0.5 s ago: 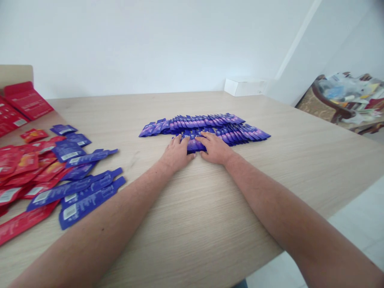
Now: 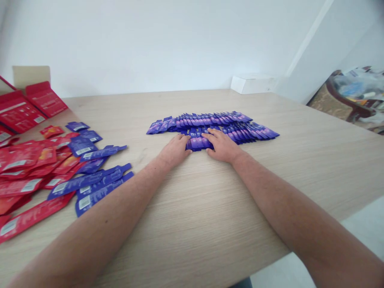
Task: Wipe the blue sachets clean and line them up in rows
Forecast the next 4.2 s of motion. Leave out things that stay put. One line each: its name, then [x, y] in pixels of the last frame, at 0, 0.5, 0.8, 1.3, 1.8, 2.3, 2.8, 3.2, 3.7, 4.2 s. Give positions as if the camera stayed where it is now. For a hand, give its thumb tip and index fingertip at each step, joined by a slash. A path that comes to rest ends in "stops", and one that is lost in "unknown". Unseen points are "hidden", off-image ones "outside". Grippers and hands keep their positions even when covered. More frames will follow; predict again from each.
blue sachet: [79, 183] [79, 183] [79, 183] [79, 183] [92, 186] [51, 184] [56, 225] [134, 216] [196, 199] [202, 197]
blue sachet: [101, 196] [101, 196] [101, 196] [101, 196] [101, 196] [101, 196] [101, 196] [101, 196] [103, 184] [157, 213]
left hand: [191, 150]/[191, 138] [188, 165]/[189, 147] [136, 190]/[143, 171] [91, 194]/[99, 173] [100, 183]/[108, 178] [66, 171]/[73, 172] [68, 194]/[69, 199] [130, 190]/[130, 197] [99, 194]/[104, 191] [154, 200]/[152, 204]
right hand: [208, 149]/[204, 134] [211, 146]/[205, 131] [210, 149]/[204, 135] [157, 194]/[144, 181] [119, 195]/[118, 181] [114, 205]/[111, 187] [132, 185]/[133, 184] [142, 195]/[145, 187] [197, 182]/[199, 179] [204, 180]/[207, 181]

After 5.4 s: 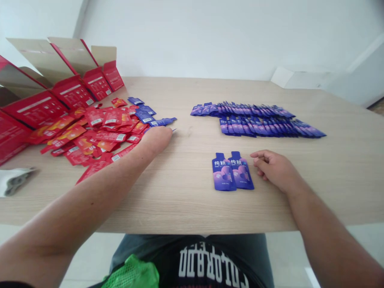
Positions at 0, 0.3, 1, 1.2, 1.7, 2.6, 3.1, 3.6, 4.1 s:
blue sachet: [172, 132] [197, 158] [212, 180] [212, 179] [209, 171] [203, 170] stops
blue sachet: [162, 122] [162, 122] [162, 122] [162, 122] [162, 122] [177, 121] [172, 162] [181, 157] [190, 159]
blue sachet: [155, 131] [155, 131] [155, 131] [155, 131] [155, 131] [170, 138] [181, 143] [178, 132] [183, 132]
left hand: [168, 136]/[168, 137] [198, 146]/[193, 152] [204, 164]/[202, 158] [209, 185]/[208, 163] [218, 194]/[215, 167] [170, 132]/[172, 125] [178, 156]/[181, 145] [183, 145]/[180, 132] [185, 138]/[188, 131]
right hand: [255, 161]/[251, 156] [254, 161]/[251, 156] [254, 161]/[251, 157] [254, 161]/[251, 157] [254, 161]/[251, 157] [253, 162]/[251, 159] [253, 162]/[252, 158] [219, 170]/[215, 153] [184, 176]/[192, 144]

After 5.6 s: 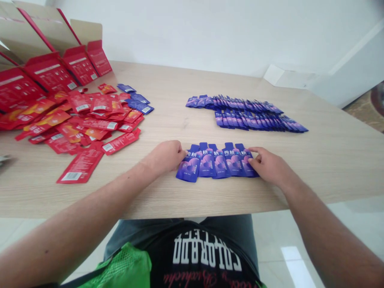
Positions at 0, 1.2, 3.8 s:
blue sachet: [247, 162] [231, 162] [240, 167]
blue sachet: [233, 162] [223, 162] [230, 163]
blue sachet: [190, 165] [204, 159] [196, 161]
small bunch of blue sachets: [140, 103] [140, 103] [189, 125]
left hand: [186, 153]/[180, 160] [214, 179]/[209, 158] [180, 131]/[184, 129]
right hand: [250, 159]/[249, 150] [225, 178]/[226, 153] [266, 173]/[274, 156]

